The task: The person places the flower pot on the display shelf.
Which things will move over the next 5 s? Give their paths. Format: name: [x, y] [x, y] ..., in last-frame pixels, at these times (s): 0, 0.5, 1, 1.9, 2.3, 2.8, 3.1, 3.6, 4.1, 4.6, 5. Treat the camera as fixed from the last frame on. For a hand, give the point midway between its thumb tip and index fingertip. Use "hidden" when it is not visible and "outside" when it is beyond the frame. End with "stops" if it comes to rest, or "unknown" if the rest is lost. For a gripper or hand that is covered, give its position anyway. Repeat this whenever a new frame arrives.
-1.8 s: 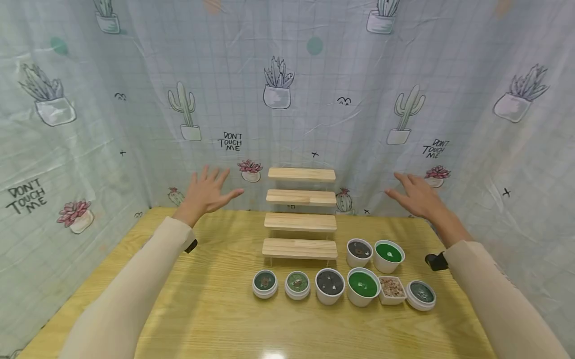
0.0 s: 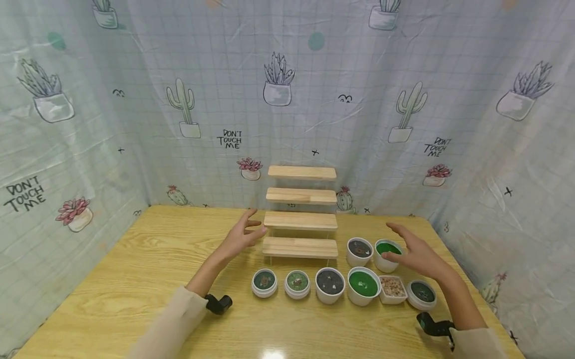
white round pot with green filling: [388, 254] [388, 254] [388, 254] [389, 254] [390, 251] [392, 244] [389, 240] [377, 226] [369, 213] [358, 203] [345, 193]
left hand: [259, 218] [262, 234] [266, 243] stops
right hand: [383, 240] [380, 245] [380, 249] [383, 251] [384, 247] [385, 240] [382, 235] [371, 221] [363, 210] [352, 199] [339, 187]

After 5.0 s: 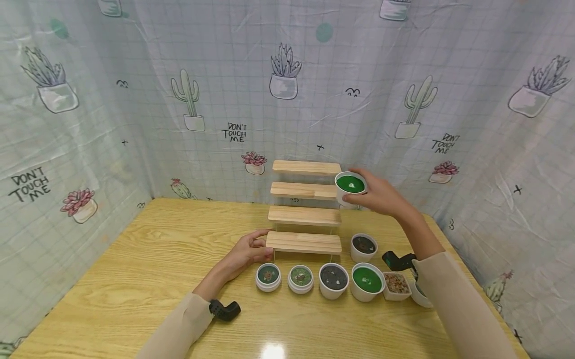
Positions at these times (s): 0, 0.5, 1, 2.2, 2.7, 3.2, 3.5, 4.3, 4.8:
white round pot with green filling: [350, 188] [332, 176] [319, 166] [301, 152] [296, 152] [293, 154] stops
right hand: [344, 183] [327, 171] [315, 159] [300, 149] [296, 149] [294, 152] stops

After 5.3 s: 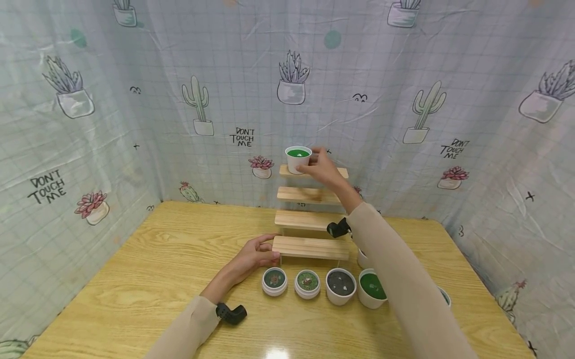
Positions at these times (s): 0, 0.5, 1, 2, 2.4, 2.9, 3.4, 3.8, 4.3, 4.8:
white round pot with dark gray filling: [362, 259] [362, 259] [362, 259] [362, 259] [362, 259] [362, 259] [362, 259] [362, 259] [376, 253] [376, 253]
right hand: [303, 157] [322, 161] [346, 174] [381, 222] [380, 232] [378, 239] [375, 242] [371, 244] [369, 246] [368, 249]

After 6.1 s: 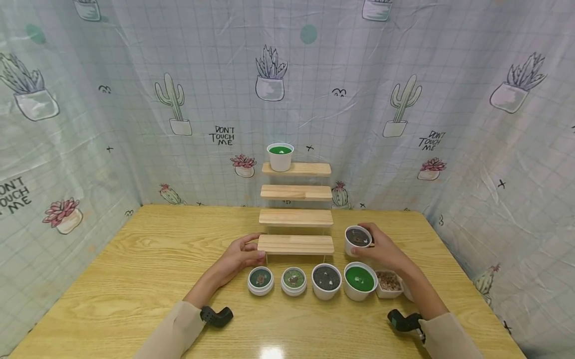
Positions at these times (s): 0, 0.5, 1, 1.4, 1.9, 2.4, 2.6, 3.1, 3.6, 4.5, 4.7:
white round pot with dark gray filling: [358, 241] [359, 236] [360, 228] [359, 219] [356, 209] [351, 199] [348, 193] [336, 183] [329, 173] [320, 159] [319, 156]
right hand: [353, 238] [354, 233] [356, 224] [355, 217] [351, 207] [346, 196] [343, 190] [332, 180] [325, 170] [316, 155] [315, 151]

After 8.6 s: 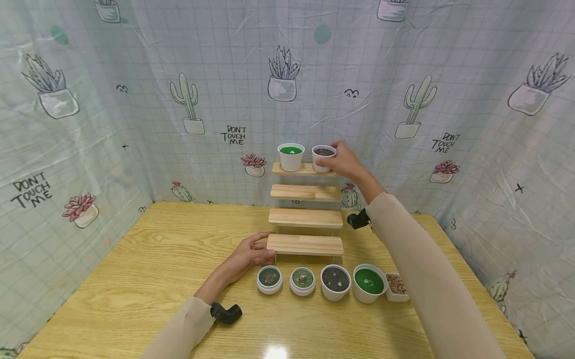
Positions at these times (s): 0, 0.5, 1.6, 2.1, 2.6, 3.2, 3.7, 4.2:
right hand: [322, 154] [329, 155] [350, 174] [374, 198] [397, 223] [412, 256] [421, 272] [427, 282]

